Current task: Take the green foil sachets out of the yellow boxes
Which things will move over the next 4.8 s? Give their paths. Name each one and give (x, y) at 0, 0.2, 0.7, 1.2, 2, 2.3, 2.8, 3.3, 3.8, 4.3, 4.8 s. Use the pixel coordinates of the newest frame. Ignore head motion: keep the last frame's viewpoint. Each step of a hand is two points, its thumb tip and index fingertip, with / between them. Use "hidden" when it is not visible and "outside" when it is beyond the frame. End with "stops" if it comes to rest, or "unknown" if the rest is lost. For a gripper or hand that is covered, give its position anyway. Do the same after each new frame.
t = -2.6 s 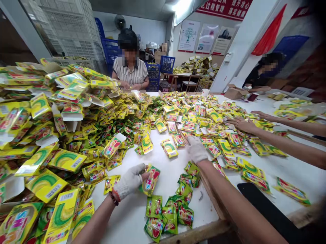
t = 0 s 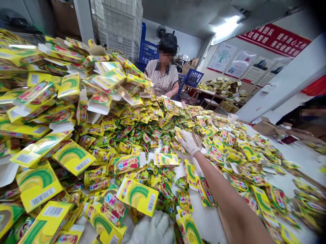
yellow box with open flap: hidden (125, 190) outside outside outside outside outside outside hidden hidden hidden
right hand: (179, 139)/(179, 134) (172, 160)/(167, 150) (225, 176)/(222, 168) (213, 226)/(210, 194) outside outside outside outside outside outside outside

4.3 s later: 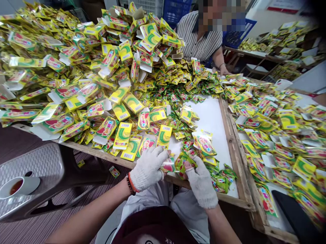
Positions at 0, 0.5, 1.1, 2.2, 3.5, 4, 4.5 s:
yellow box with open flap: (166, 164) (171, 167) (173, 165) hidden hidden hidden hidden
bunch of green foil sachets: hidden hidden hidden hidden (195, 159) (192, 160) (188, 165)
left hand: (161, 169)/(170, 153) (164, 171)/(174, 158) (164, 169)/(174, 154) (185, 172)/(181, 162) (191, 156)/(187, 149) (187, 162)/(189, 150) (190, 164)/(184, 153)
right hand: (186, 163)/(187, 157) (182, 165)/(180, 161) (183, 168)/(180, 165) (223, 164)/(217, 156) (200, 164)/(198, 158) (199, 163)/(198, 160) (192, 162)/(191, 156)

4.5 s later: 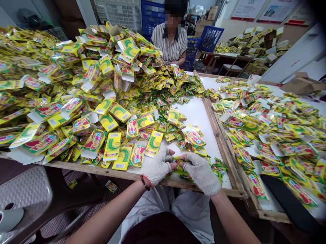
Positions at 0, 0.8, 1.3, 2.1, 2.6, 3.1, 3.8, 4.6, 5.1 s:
yellow box with barcode: (154, 144) (152, 137) (166, 155) (170, 160) (177, 159) (295, 111) hidden hidden hidden
bunch of green foil sachets: (179, 165) (191, 161) (188, 160) (183, 159) hidden hidden hidden hidden hidden
yellow box with green arc: (146, 121) (146, 121) (146, 121) (146, 121) (146, 121) (146, 121) (146, 121) (146, 121) (153, 117)
bunch of green foil sachets: hidden hidden hidden hidden hidden (167, 169) (173, 169) (173, 156) (181, 157)
left hand: (179, 164)/(174, 154) (160, 142)/(161, 141) (166, 161)/(167, 149) (168, 167)/(171, 153) (173, 168)/(174, 153) (168, 138)/(170, 137) (161, 157)/(160, 150) (171, 159)/(165, 156) (155, 127)/(151, 106)
right hand: (183, 161)/(181, 156) (192, 160)/(192, 155) unknown

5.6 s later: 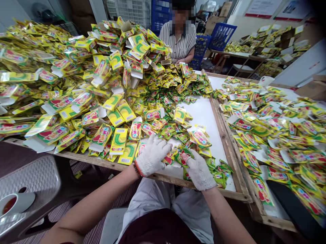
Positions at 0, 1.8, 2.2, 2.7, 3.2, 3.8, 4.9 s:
yellow box with watermelon print: (148, 129) (148, 129) (148, 129) (148, 129) (148, 127) (151, 128) (174, 155)
left hand: (165, 163)/(171, 146) (167, 137)/(169, 129) (164, 144)/(160, 146) (177, 156)/(170, 154) (151, 135)/(156, 128) (146, 132)/(151, 123) (170, 160)/(175, 146)
right hand: (184, 153)/(183, 149) (248, 148)/(245, 141) (182, 155)/(181, 147) (179, 157)/(181, 157) (182, 156)/(182, 155) (187, 155)/(185, 152) (186, 154)/(185, 154)

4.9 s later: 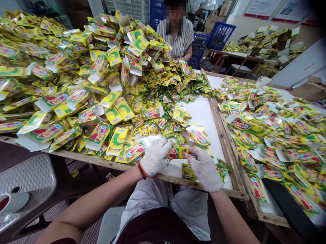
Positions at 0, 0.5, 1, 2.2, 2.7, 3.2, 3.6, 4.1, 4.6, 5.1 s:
yellow box with watermelon print: (173, 153) (177, 160) (181, 147) (164, 169) (164, 169) (165, 165) (169, 172) (214, 150) hidden hidden
bunch of green foil sachets: hidden hidden hidden hidden hidden hidden hidden hidden (176, 139) (182, 153)
left hand: (169, 159)/(174, 144) (174, 165)/(177, 151) unknown
right hand: (185, 153)/(184, 153) (179, 162)/(179, 169) (189, 154)/(191, 159) (183, 169)/(175, 166) (180, 172)/(173, 165) unknown

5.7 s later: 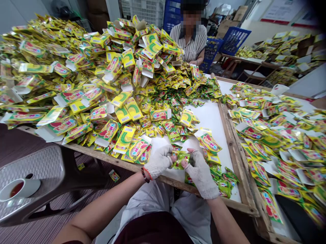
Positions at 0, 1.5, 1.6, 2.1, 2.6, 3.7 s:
yellow box with watermelon print: (139, 148) (167, 165) (169, 166) (172, 165) (171, 162) (173, 160)
bunch of green foil sachets: (181, 160) (182, 164) (183, 166) (184, 168) (188, 170) (196, 162)
left hand: (181, 158)/(177, 156) (169, 173)/(165, 158) (169, 174)/(167, 158) (168, 173)/(169, 158) (167, 169)/(170, 154) (169, 166)/(173, 153)
right hand: (183, 161)/(185, 153) (183, 164)/(183, 164) (184, 164)/(184, 164) (183, 166)/(184, 166) (190, 168)/(189, 167) (196, 156)/(197, 156)

